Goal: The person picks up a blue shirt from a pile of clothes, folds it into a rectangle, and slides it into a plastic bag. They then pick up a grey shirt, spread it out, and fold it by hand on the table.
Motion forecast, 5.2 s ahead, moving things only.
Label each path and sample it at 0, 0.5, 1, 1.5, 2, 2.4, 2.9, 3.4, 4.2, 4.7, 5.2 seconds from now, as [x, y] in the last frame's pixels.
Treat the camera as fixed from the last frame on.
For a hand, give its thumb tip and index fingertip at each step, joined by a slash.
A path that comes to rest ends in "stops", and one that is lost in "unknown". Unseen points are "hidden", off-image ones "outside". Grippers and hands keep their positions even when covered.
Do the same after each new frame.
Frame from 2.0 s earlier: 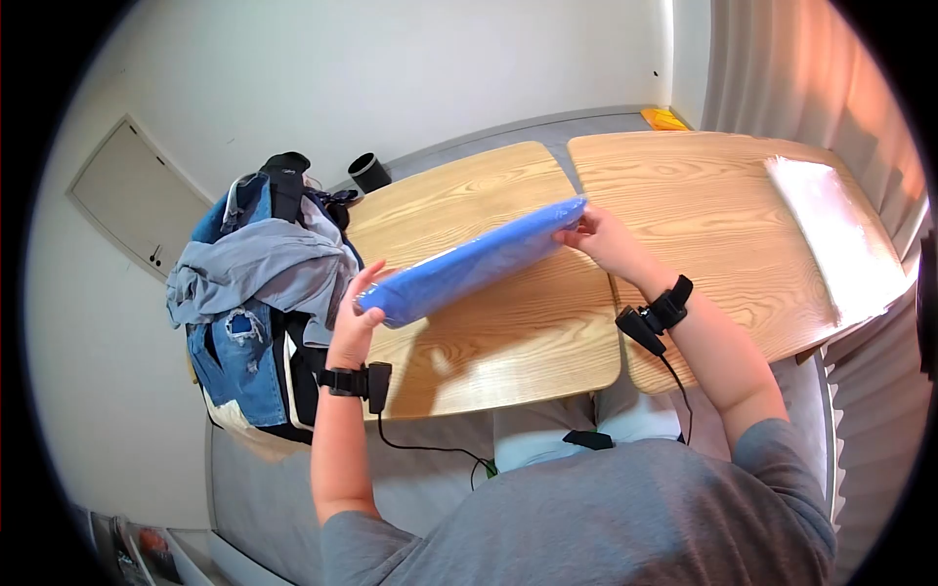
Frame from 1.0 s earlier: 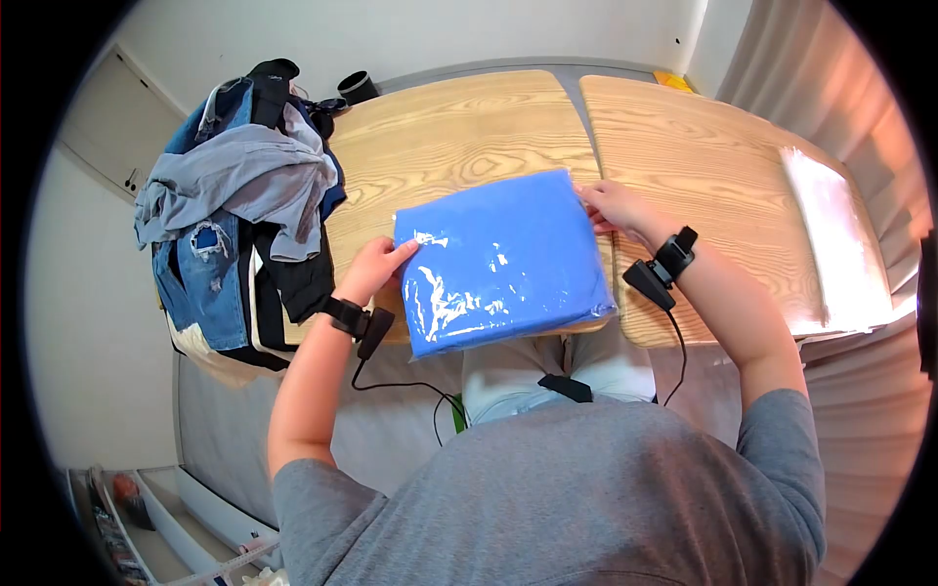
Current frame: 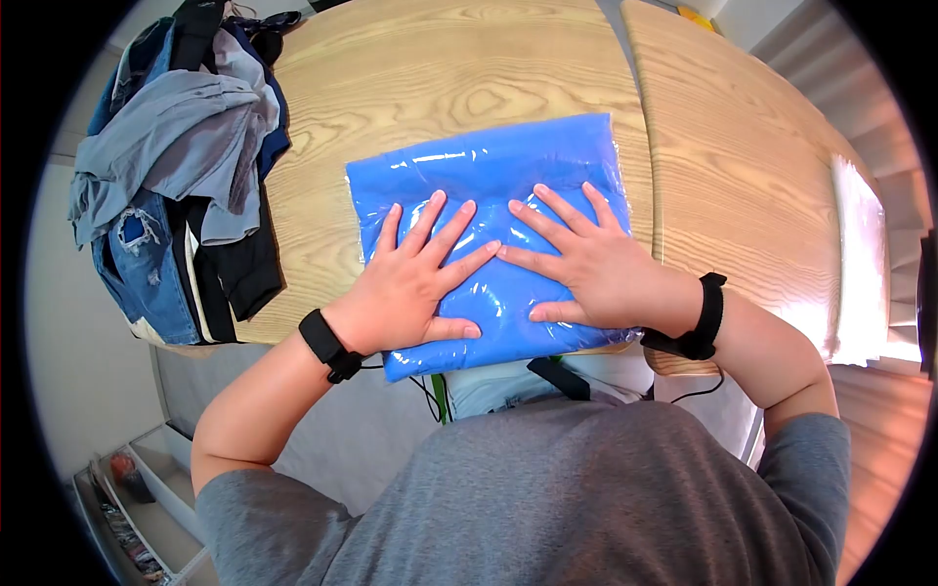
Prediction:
folded blue shirt in clear plastic bag: [491, 242] [491, 242] [501, 241] [642, 185] [819, 193] [803, 148] [812, 126] stops
grey long-sleeved shirt: [176, 142] [176, 142] [176, 142] [176, 142] [176, 142] [176, 142] [176, 142] [176, 142] [116, 146] [421, 179] [424, 237]

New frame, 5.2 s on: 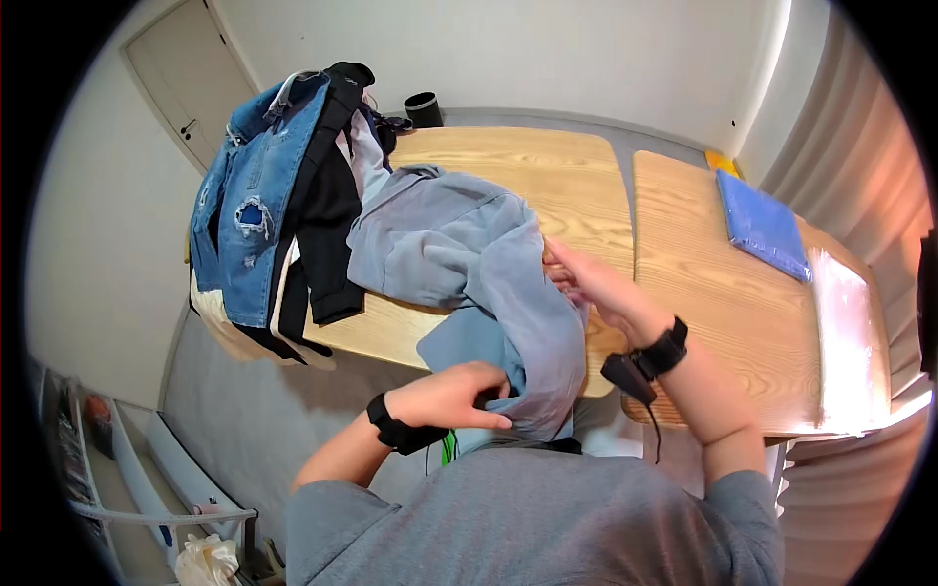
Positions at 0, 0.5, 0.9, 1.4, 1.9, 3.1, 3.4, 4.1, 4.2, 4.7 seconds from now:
grey long-sleeved shirt: [484, 275] [481, 275] [537, 227] [605, 219] [604, 300] [596, 296] [585, 300] [588, 295] [589, 291] [569, 339]
left hand: [499, 412]/[501, 387] [393, 256]/[396, 271] [313, 92]/[319, 92] unknown
right hand: [551, 231]/[539, 260] [553, 210]/[544, 222] [774, 159]/[745, 139] [737, 402]/[752, 387] [678, 406]/[675, 378] [791, 271]/[792, 261] [766, 235]/[769, 231] [669, 199]/[667, 185] [686, 197]/[684, 182] [667, 274]/[671, 271]

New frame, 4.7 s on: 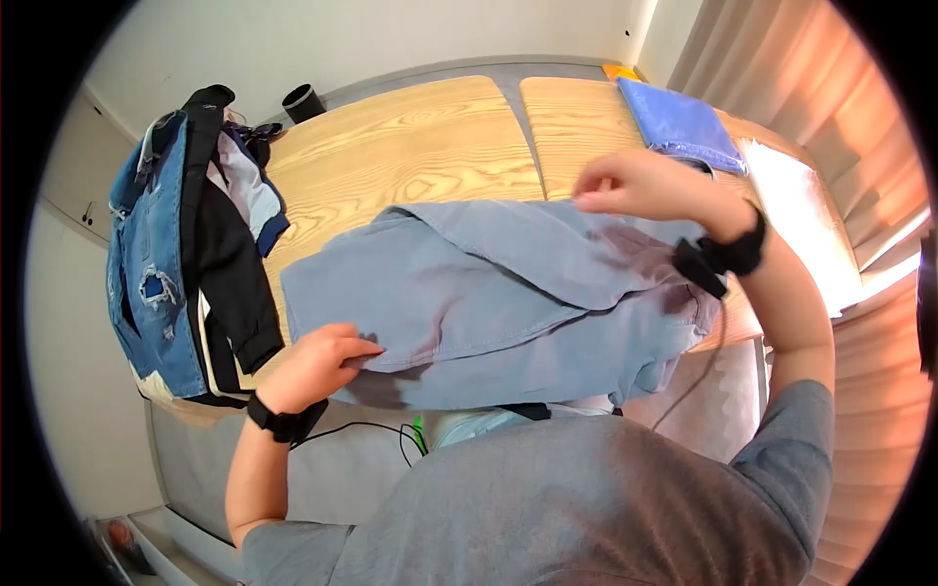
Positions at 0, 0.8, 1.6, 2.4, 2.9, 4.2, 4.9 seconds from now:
grey long-sleeved shirt: [491, 308] [481, 307] [509, 239] [501, 247] [493, 238] [519, 257] [517, 260]
left hand: [350, 364]/[374, 348] [348, 368]/[376, 347] [290, 156]/[277, 154] [357, 333]/[338, 278] [342, 287]/[330, 235] [343, 379]/[347, 353] [340, 377]/[347, 353]
right hand: [580, 209]/[586, 202] [451, 157]/[476, 156] outside [654, 275]/[664, 234] [658, 249]/[667, 212] [644, 383]/[642, 365] [626, 394]/[636, 340]

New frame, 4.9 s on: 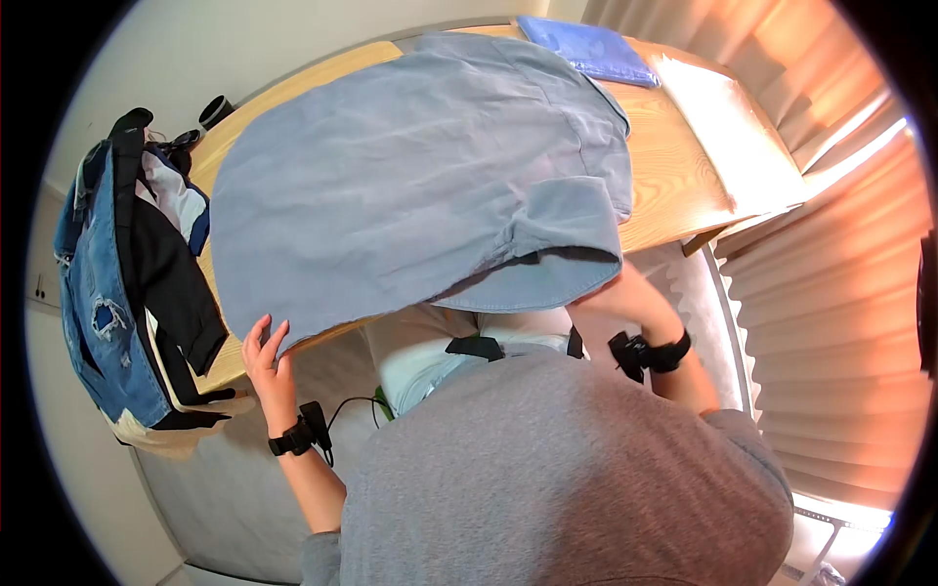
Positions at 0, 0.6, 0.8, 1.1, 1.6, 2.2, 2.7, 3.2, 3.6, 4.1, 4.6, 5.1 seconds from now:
grey long-sleeved shirt: [425, 183] [427, 179] [435, 191] [438, 186] [447, 193] [428, 208] [397, 172] [436, 171] [454, 135] [477, 142] [510, 138] [485, 138]
left hand: [283, 350]/[284, 321] [279, 358]/[282, 330] [276, 372]/[281, 343] [270, 378]/[274, 342] [278, 384]/[283, 350] [247, 383]/[251, 364] [247, 280]/[237, 250] [321, 291]/[324, 254] [482, 196]/[487, 103] [352, 50]/[334, 30] [521, 94]/[504, 96] [430, 49]/[418, 55]
right hand: [566, 294]/[564, 238] [744, 249]/[721, 238] [726, 219]/[704, 228] [624, 187]/[629, 203] [635, 277]/[629, 265] [653, 265]/[654, 263] [579, 148]/[577, 142] [607, 285]/[603, 262] [488, 167]/[475, 153] [635, 134]/[625, 136] [649, 132]/[636, 156] [633, 161]/[646, 157]

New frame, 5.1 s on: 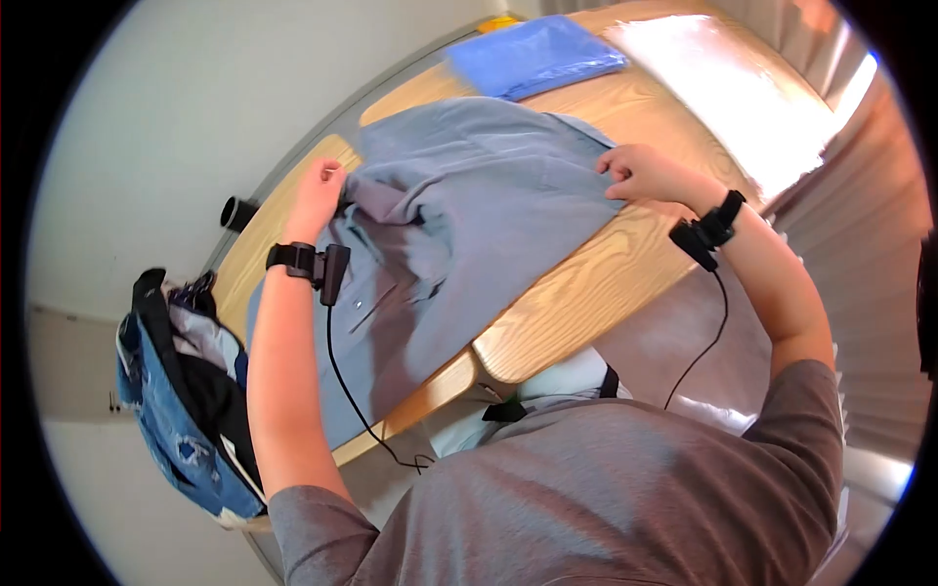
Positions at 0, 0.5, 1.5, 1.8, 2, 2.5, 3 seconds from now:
grey long-sleeved shirt: [432, 242] [401, 260] [372, 307] [381, 290] [388, 282] [392, 292] [362, 320]
left hand: [345, 162]/[341, 169] [336, 234]/[315, 221] [326, 416]/[327, 392] [416, 335]/[380, 317] [407, 294]/[380, 290] [275, 366]/[273, 358] [266, 422]/[261, 415]
right hand: [613, 193]/[629, 181] [584, 181]/[596, 163] [543, 220]/[499, 211] [510, 193]/[508, 190] [512, 193]/[510, 190] [525, 207]/[520, 198] [608, 188]/[585, 175]

